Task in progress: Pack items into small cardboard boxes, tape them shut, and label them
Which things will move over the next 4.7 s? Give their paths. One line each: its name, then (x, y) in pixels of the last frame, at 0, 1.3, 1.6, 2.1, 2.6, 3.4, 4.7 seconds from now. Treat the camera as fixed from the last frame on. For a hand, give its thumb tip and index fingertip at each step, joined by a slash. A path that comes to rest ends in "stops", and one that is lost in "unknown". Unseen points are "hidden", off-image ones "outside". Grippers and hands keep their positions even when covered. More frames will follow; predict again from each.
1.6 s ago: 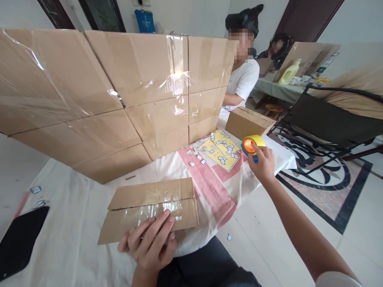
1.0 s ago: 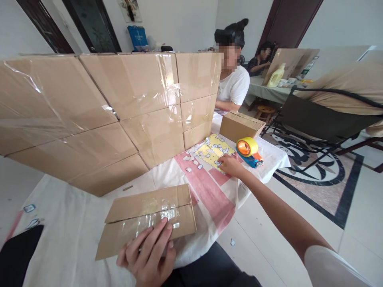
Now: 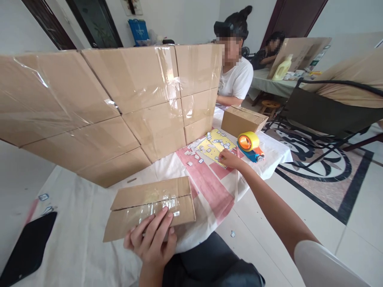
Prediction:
small cardboard box: (151, 207) (159, 215) (159, 215) (159, 215) (159, 215) (159, 215) (156, 205)
small white label sticker: (220, 156) (219, 187) (229, 210) (229, 215) (244, 207) outside (200, 197)
left hand: (167, 225)/(170, 214) (210, 213)/(213, 203) (229, 211)/(228, 212) (225, 215)/(223, 216) (216, 172)/(208, 177) (223, 160)/(219, 156) (117, 229)/(116, 215)
right hand: (220, 160)/(221, 161) (220, 191)/(217, 180) (225, 216)/(219, 200) (234, 222)/(233, 228) (247, 207)/(242, 213) outside (202, 197)/(197, 190)

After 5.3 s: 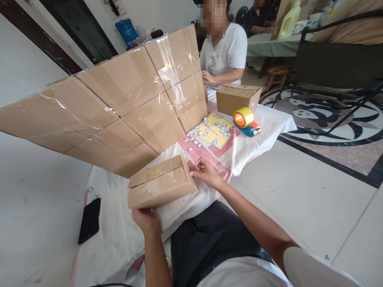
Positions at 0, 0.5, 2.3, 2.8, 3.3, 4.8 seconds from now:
small cardboard box: (162, 183) (160, 184) (314, 107) (269, 103) (241, 100) hidden
right hand: (189, 174)/(194, 169) (193, 179)/(187, 171) (318, 129)/outside unknown

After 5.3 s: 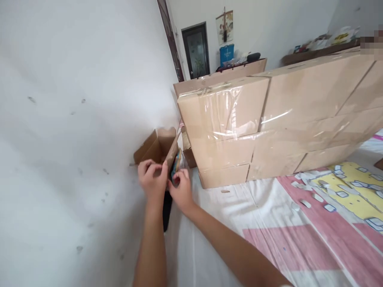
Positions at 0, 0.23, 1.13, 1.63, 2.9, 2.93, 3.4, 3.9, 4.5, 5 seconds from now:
small cardboard box: (157, 154) (144, 231) outside outside outside outside outside outside outside outside
blue and yellow snack packet: (177, 165) (196, 213) outside outside hidden hidden hidden hidden hidden hidden
left hand: (163, 163)/(162, 169) (153, 242)/(153, 271) outside outside/(251, 279) outside outside outside outside outside unknown
right hand: (171, 181)/(174, 180) (203, 222)/(214, 220) (354, 286)/outside outside outside outside unknown

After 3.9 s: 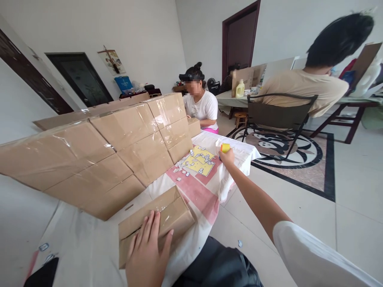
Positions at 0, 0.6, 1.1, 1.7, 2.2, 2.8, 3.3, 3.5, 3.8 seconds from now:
yellow tape roll in blue-orange dispenser: (225, 149) (225, 153) (229, 199) (222, 194) (224, 195) (217, 174) (220, 180) (221, 185) (219, 189)
small cardboard box: (156, 224) (157, 224) (155, 234) stops
left hand: (169, 232)/(157, 212) (168, 232)/(157, 214) (226, 213)/(221, 191) (226, 205)/(215, 189) (223, 211)/(224, 214) (218, 211)/(217, 220) (215, 211)/(212, 225) (216, 211)/(212, 224) (216, 215)/(211, 226)
right hand: (221, 152)/(227, 149) (228, 154)/(233, 149) (242, 185)/(235, 179) (234, 202)/(229, 195) (242, 197)/(225, 204) (236, 165)/(225, 175) (234, 167)/(222, 167) (233, 168)/(224, 172) (231, 172)/(223, 177)

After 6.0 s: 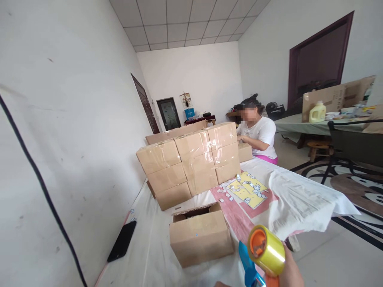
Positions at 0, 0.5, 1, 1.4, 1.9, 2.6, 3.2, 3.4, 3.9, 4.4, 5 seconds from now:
yellow tape roll in blue-orange dispenser: (263, 255) (253, 272) outside (286, 192) (280, 194) stops
strip of clear tape: hidden hidden hidden (203, 270) (199, 253) (205, 267) (199, 225) (197, 218) (199, 216) (197, 213) (198, 218)
right hand: (273, 239)/(268, 238) (265, 247)/(262, 259) (350, 253)/(351, 274) (288, 179)/(285, 184) (277, 195)/(280, 198) (207, 275)/(206, 260) (208, 222)/(211, 223) (204, 208)/(207, 210) (205, 208)/(209, 211) (210, 203)/(212, 205) (204, 209)/(209, 211)

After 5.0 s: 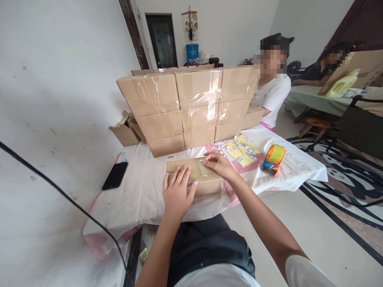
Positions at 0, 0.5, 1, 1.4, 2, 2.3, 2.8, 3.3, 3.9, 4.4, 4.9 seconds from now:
small white label sticker: hidden hidden hidden hidden hidden hidden hidden hidden (241, 154) (229, 169) (222, 173)
left hand: (194, 182)/(192, 169) (195, 182)/(192, 170) (205, 185)/(201, 170) (212, 183)/(210, 173) (211, 184)/(208, 171) stops
right hand: (203, 162)/(206, 164) (204, 162)/(208, 165) (202, 161)/(205, 164) (203, 162)/(206, 165) (203, 162)/(206, 165) (201, 162)/(210, 157) (248, 152)/(247, 153) (247, 152)/(249, 150) (241, 150)/(244, 154) (229, 167)/(230, 171) (223, 171)/(223, 175)

